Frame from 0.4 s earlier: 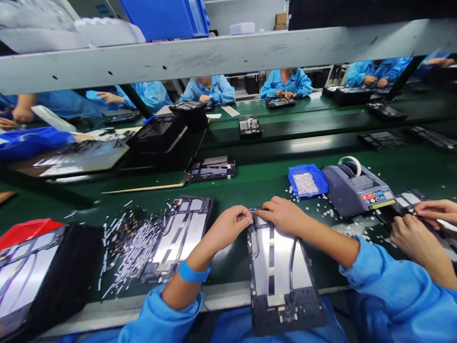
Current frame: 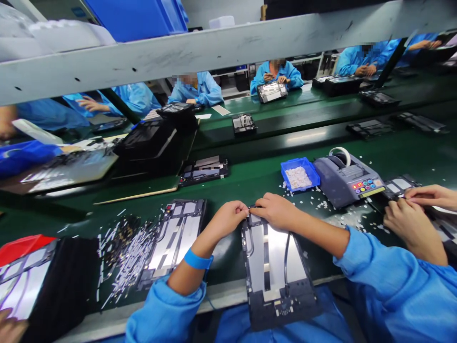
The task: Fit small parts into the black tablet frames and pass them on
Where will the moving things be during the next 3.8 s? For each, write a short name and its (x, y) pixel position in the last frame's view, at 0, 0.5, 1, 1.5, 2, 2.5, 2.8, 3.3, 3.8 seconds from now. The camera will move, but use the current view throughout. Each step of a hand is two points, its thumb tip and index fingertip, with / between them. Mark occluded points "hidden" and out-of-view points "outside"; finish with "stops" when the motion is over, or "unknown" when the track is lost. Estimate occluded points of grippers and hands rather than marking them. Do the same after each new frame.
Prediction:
black tablet frame with silver panel: (277, 267) (277, 267) (277, 267) (277, 267) (277, 267) (276, 262) (255, 262) (164, 251) (158, 247)
left hand: (248, 213)/(248, 217) (248, 211)/(247, 217) (246, 211)/(247, 214) (248, 213)/(243, 206) (249, 214)/(246, 204) (252, 258)/(247, 233) (215, 266)/(216, 240) unknown
right hand: (260, 214)/(251, 212) (260, 213)/(251, 212) (260, 214)/(251, 212) (260, 214)/(254, 213) (259, 213)/(246, 212) (292, 244)/(291, 239) (267, 234)/(267, 223) (184, 241)/(190, 230) (240, 226)/(233, 219)

